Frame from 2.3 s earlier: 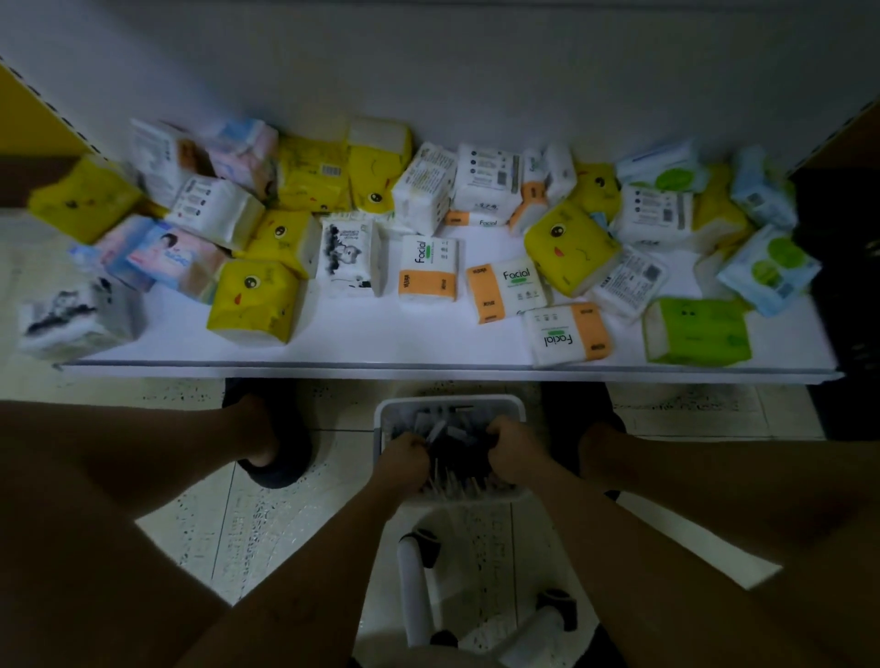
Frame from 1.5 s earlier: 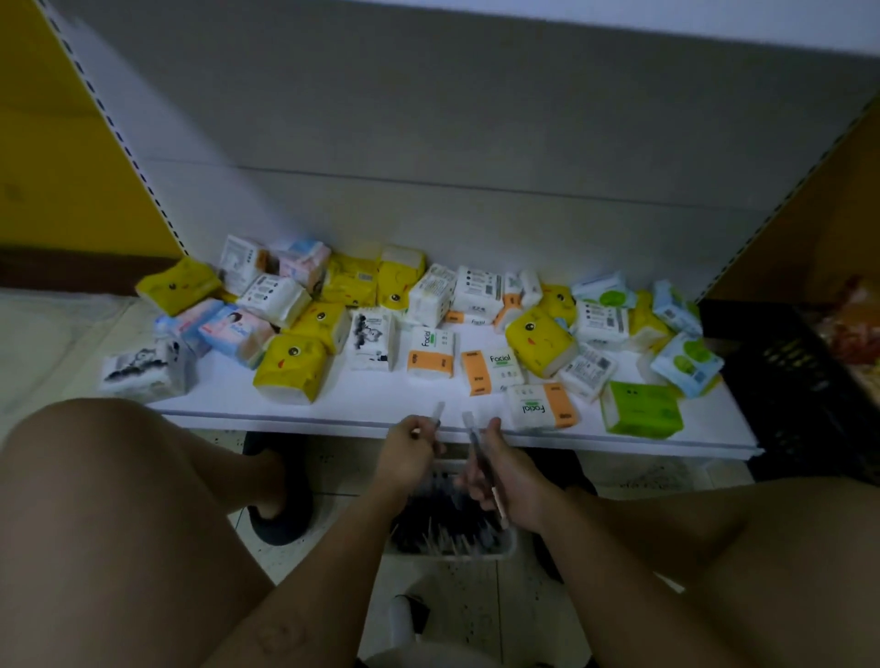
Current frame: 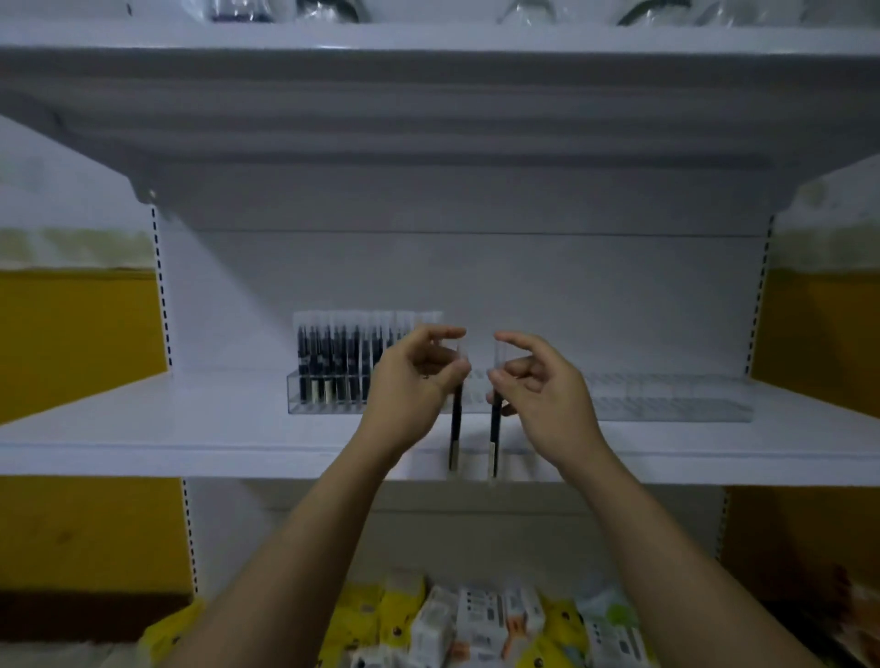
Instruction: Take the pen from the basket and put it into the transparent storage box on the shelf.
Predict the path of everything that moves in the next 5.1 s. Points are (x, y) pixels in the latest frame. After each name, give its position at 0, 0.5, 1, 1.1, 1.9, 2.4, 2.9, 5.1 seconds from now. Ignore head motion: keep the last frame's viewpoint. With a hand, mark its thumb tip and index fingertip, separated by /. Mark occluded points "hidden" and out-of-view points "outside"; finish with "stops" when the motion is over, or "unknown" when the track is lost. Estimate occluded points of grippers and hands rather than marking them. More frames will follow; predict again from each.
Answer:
black pen with clear cap and pale end: (457, 410) (453, 314) (451, 320) (450, 321) (450, 322) (449, 353) stops
black pen with clear cap and pale end: (496, 410) (478, 320) (472, 325) (471, 331) (462, 352) stops
left hand: (466, 360)/(465, 336) (462, 276)/(458, 261) (461, 284)/(458, 274) (459, 283)/(456, 273) (458, 283)/(452, 274) (458, 319)/(454, 309) (448, 317)/(447, 291) outside
right hand: (493, 370)/(493, 335) (480, 289)/(489, 265) (474, 297)/(479, 276) (473, 302)/(479, 282) (467, 340)/(460, 299) (470, 343)/(461, 300) (465, 349)/(474, 305) outside

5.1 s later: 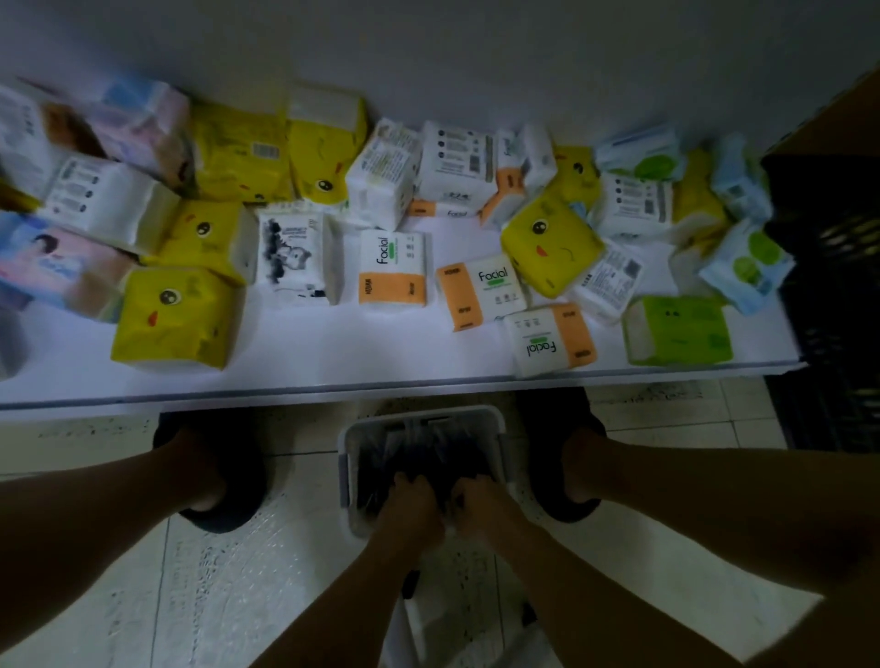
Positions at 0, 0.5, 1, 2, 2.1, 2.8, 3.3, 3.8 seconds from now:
black pen with clear cap: hidden hidden hidden (412, 432) (407, 424) (521, 272) hidden hidden
black pen with clear cap: hidden hidden hidden (489, 449) (497, 461) (677, 290) hidden hidden
left hand: (431, 508)/(420, 484) (421, 490)/(412, 481) (430, 485)/(417, 479) (405, 461)/(407, 458) (409, 451)/(415, 451) (625, 242)/(588, 254) unknown

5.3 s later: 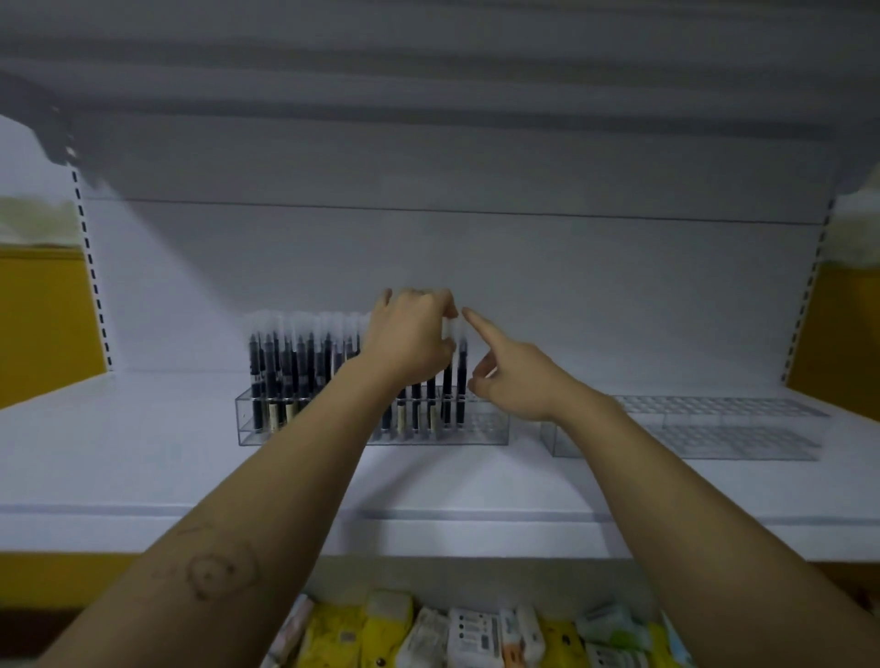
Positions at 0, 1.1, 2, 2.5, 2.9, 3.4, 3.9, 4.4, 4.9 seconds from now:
black pen with clear cap: (448, 375) (448, 343) stops
left hand: (454, 336)/(453, 306) outside outside outside outside outside outside outside (470, 660)/(480, 655)
right hand: (465, 380)/(463, 301) outside outside outside outside outside outside outside outside

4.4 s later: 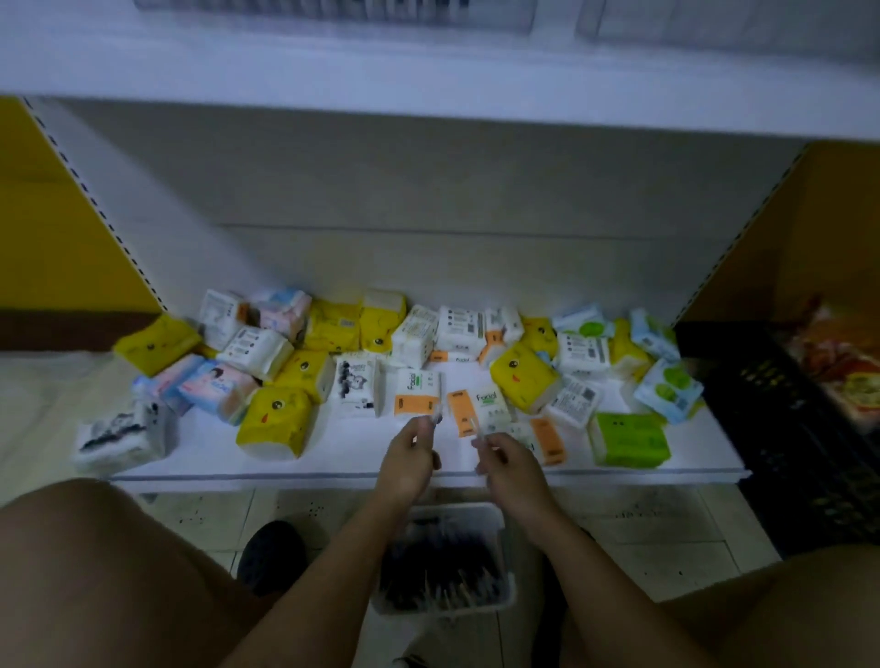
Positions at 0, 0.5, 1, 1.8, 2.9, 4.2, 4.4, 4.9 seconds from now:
black pen with clear cap: (429, 432) (454, 272) (501, 35) outside outside outside stops
black pen with clear cap: (483, 443) (505, 283) (546, 29) outside outside outside stops
left hand: (428, 414)/(445, 421) (470, 247)/(480, 249) outside outside outside outside (479, 25)/outside (463, 369)/(457, 309)
right hand: (478, 439)/(471, 452) (506, 266)/(496, 281) outside outside outside outside (555, 37)/outside (486, 384)/(495, 317)

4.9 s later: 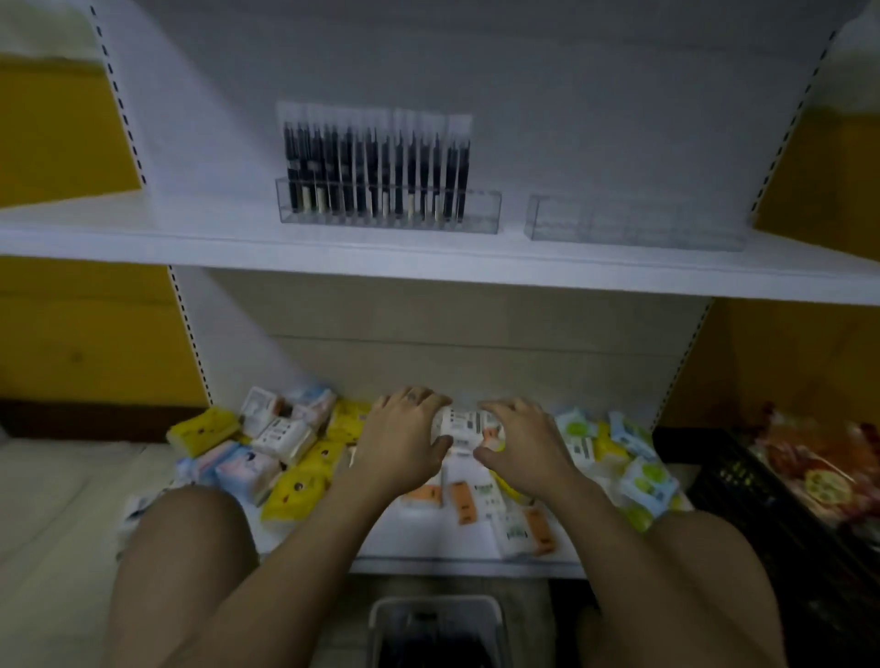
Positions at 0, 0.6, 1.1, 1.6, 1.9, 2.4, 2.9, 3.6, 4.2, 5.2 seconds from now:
black pen with clear cap: hidden hidden hidden hidden hidden (398, 637) (406, 614) (429, 450) (483, 284) (484, 114)
black pen with clear cap: hidden hidden hidden hidden hidden hidden (458, 628) (480, 493) (532, 289) (507, 129)
left hand: (455, 430)/(452, 390) (423, 576)/(417, 558) (413, 657)/(411, 662) (425, 660)/(422, 660) (406, 630)/(412, 626) (400, 611)/(402, 607) (416, 587)/(416, 606) (441, 444)/(441, 449) (513, 243)/(517, 229) (495, 74)/(493, 55)
right hand: (472, 445)/(479, 399) (464, 602)/(472, 592) (464, 667)/(465, 656) (457, 660)/(454, 665) outside/(429, 661) (440, 660)/outside (455, 639)/(459, 623) (468, 470)/(477, 429) (519, 253)/(534, 209) (521, 83)/(530, 57)

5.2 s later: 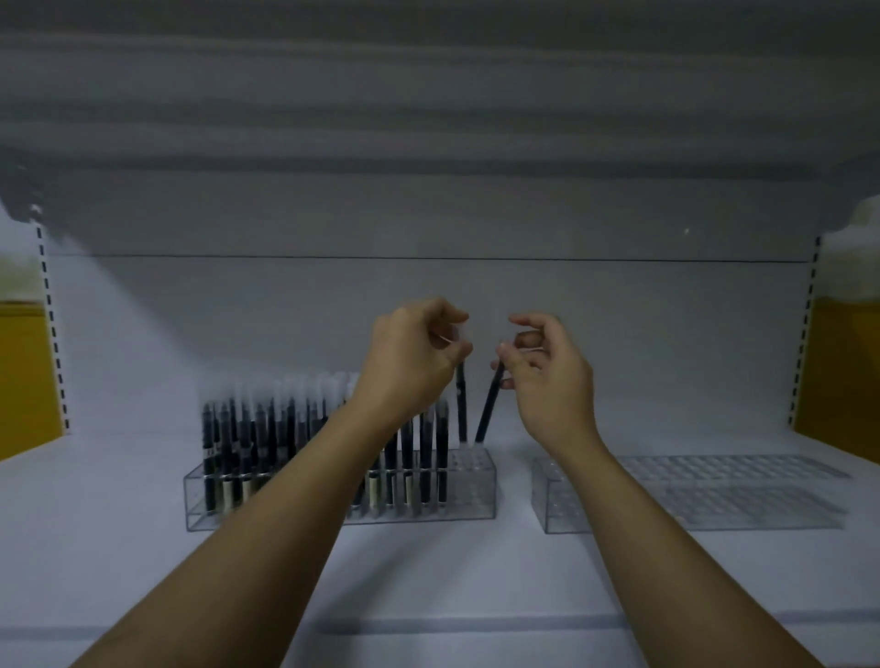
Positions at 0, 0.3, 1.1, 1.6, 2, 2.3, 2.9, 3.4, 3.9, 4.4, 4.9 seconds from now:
black pen with clear cap: (461, 386) (461, 388) (455, 431) (455, 434) (455, 434) (455, 434) hidden hidden hidden hidden hidden
black pen with clear cap: (492, 390) (484, 398) (471, 429) (470, 433) (470, 433) (470, 433) hidden hidden hidden hidden hidden
left hand: (470, 339)/(465, 317) (470, 343)/(465, 324) (466, 381)/(458, 359) (452, 441)/(451, 395) outside/(466, 630) outside outside outside outside outside outside
right hand: (502, 342)/(510, 319) (486, 355)/(489, 333) (476, 408)/(476, 345) (482, 457)/(488, 394) outside/(496, 628) outside outside outside outside outside outside

